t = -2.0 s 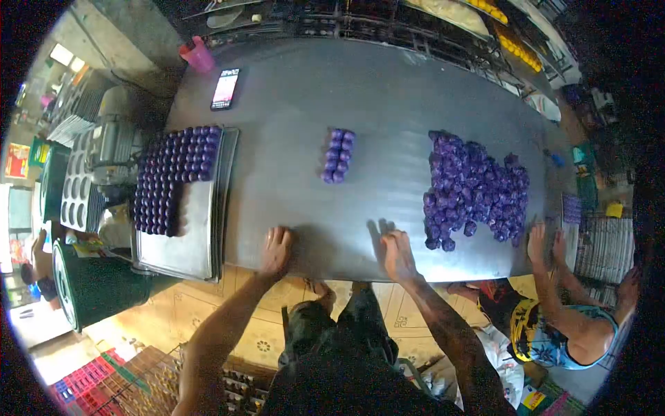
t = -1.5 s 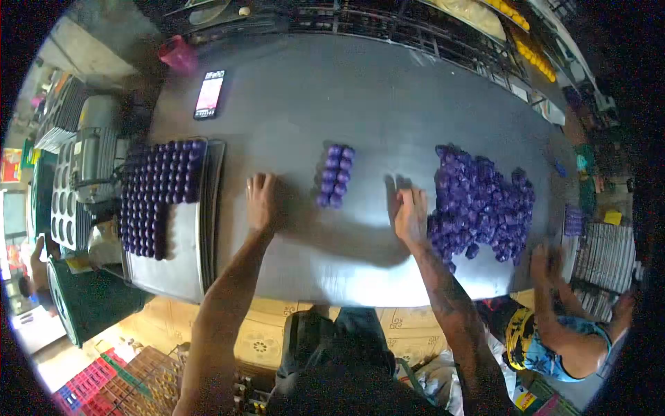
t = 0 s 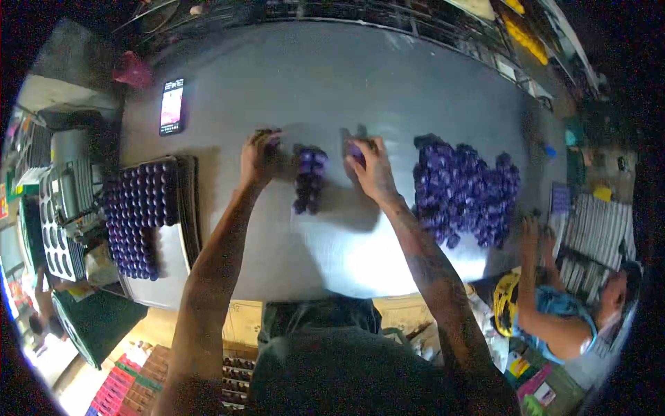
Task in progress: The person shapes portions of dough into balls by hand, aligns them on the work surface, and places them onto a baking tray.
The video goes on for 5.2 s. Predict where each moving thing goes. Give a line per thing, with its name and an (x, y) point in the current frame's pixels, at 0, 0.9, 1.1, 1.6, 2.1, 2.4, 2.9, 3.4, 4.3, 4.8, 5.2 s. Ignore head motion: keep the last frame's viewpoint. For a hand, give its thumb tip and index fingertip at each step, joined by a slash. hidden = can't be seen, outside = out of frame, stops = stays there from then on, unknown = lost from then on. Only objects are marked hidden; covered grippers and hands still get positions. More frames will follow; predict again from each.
double row of purple dough balls: (309, 181) (308, 188) (307, 192) (252, 266) (160, 260) (158, 254) stops
purple dough ball: hidden hidden hidden hidden hidden hidden (420, 226) (404, 224) hidden hidden (275, 195)
left hand: (273, 147)/(274, 137) (321, 224)/(296, 206) (316, 206)/(288, 201) (254, 281)/(232, 271) (166, 280)/(147, 274) (157, 286)/(138, 277) (192, 262)/(184, 246) (407, 228)/(409, 212) (267, 220)/(260, 209) (274, 219)/(270, 202) (276, 200)/(271, 182)
right hand: (356, 155)/(361, 140) (332, 165)/(309, 145) (315, 176)/(290, 177) (263, 259)/(242, 255) (150, 244)/(143, 244) (148, 246)/(135, 243) (420, 230)/(422, 218) (468, 231)/(464, 232) (370, 235)/(371, 217) (368, 219)/(365, 216) (358, 194)/(355, 190)

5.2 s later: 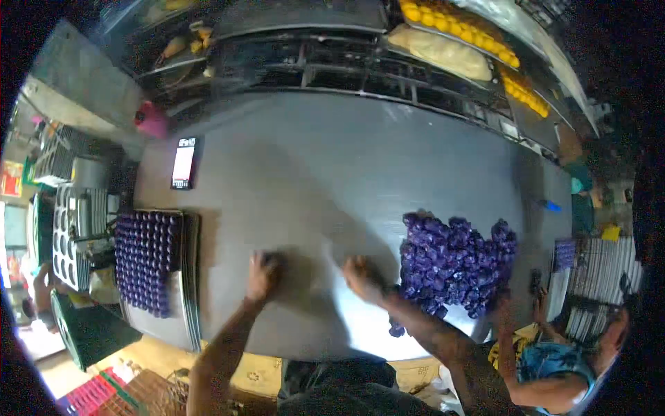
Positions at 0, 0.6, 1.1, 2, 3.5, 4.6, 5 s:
smartphone with lit screen: (184, 163) (184, 163) (184, 163) (182, 156) (72, 181) hidden hidden
purple dough ball: (270, 260) (294, 262) (304, 291) (302, 286) (302, 286) (301, 269) (305, 269)
purple dough ball: hidden (320, 268) (313, 297) (311, 294) (311, 294) (313, 270) (317, 270)
left hand: (270, 264)/(267, 247) (296, 272)/(296, 255) (301, 295)/(307, 280) (195, 176)/(174, 164) (79, 195)/(79, 188) (305, 277)/(307, 268) (381, 255)/(391, 239)
right hand: (343, 268)/(340, 265) (324, 273)/(320, 258) (318, 301)/(313, 288) (335, 299)/(349, 281) (323, 347)/(341, 330) (318, 286)/(315, 271) (444, 254)/(448, 242)

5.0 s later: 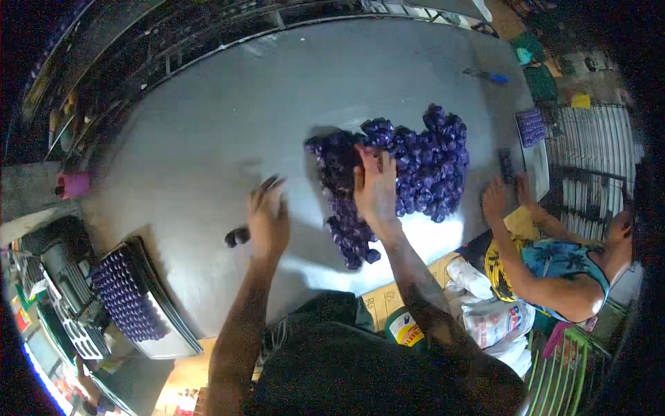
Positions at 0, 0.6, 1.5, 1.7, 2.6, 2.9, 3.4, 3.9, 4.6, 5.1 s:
purple dough ball: hidden (222, 301) hidden hidden hidden (194, 230) (180, 212) (232, 253) (238, 250) (238, 250)
purple dough ball: (366, 153) (329, 283) hidden hidden hidden hidden (220, 198) (245, 249) stops
purple dough ball: hidden hidden hidden hidden hidden hidden hidden hidden (332, 232) (274, 237)
left hand: (282, 198)/(282, 178) (221, 299)/(215, 292) (208, 316)/(198, 308) (213, 290)/(202, 280) (194, 246)/(188, 231) (190, 224)/(182, 208) (183, 214)/(179, 201) (235, 261)/(228, 250) (330, 232)/(325, 217) (202, 302)/(191, 295)
right hand: (354, 168)/(354, 154) (327, 290)/(330, 283) (306, 293)/(301, 279) (300, 274)/(294, 265) (255, 222)/(254, 218) (235, 210)/(231, 208) (215, 189)/(213, 175) (245, 261)/(240, 249) (327, 283)/(327, 276) (303, 266)/(298, 255)

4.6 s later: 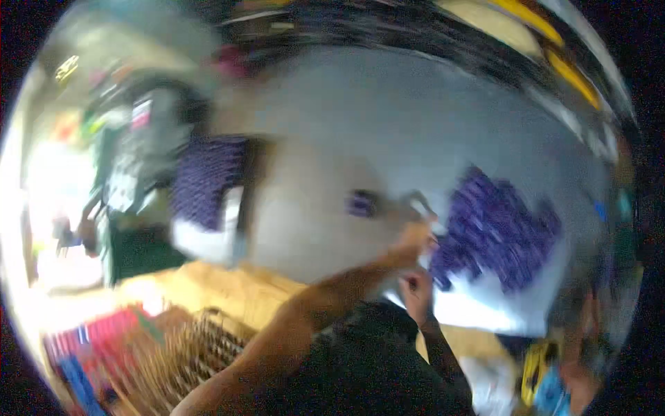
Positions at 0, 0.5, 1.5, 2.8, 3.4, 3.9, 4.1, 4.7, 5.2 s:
purple dough ball: (433, 241) (387, 216) (301, 172) (328, 146) (343, 216) stops
purple dough ball: (412, 282) hidden hidden (374, 154) (355, 220) stops
purple dough ball: hidden hidden hidden hidden hidden (443, 241) (386, 233) hidden hidden
purple dough ball: hidden hidden hidden hidden hidden (477, 267) (454, 290) hidden hidden
left hand: (434, 239)/(435, 226) (275, 229)/(271, 216) (297, 186)/(308, 172) (330, 149)/(332, 138) (345, 221)/(342, 212) (442, 244)/(447, 234) (389, 238)/(387, 226) (292, 229)/(296, 214) (307, 172)/(307, 162)
right hand: (401, 281)/(405, 275) (396, 252)/(399, 241) (404, 201)/(401, 194) (371, 162)/(374, 145) (355, 228)/(358, 215) (471, 264)/(478, 260) (445, 283)/(450, 283) (397, 263)/(399, 251) (411, 194)/(408, 182)

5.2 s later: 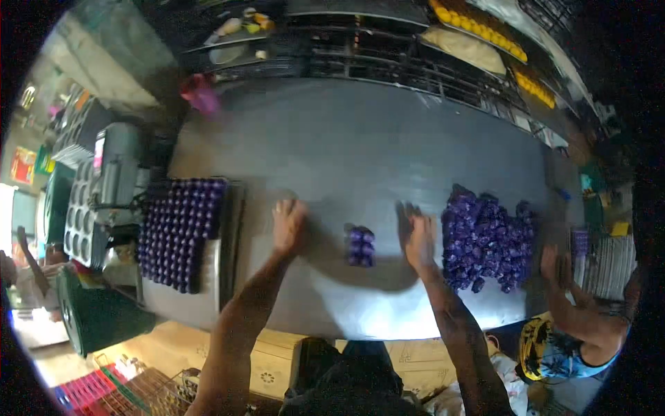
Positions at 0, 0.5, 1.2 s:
left hand: (300, 216)/(301, 205) (311, 197)/(304, 186) (343, 212)/(343, 199)
right hand: (416, 225)/(413, 214) (387, 213)/(384, 210) (376, 213)/(379, 200)

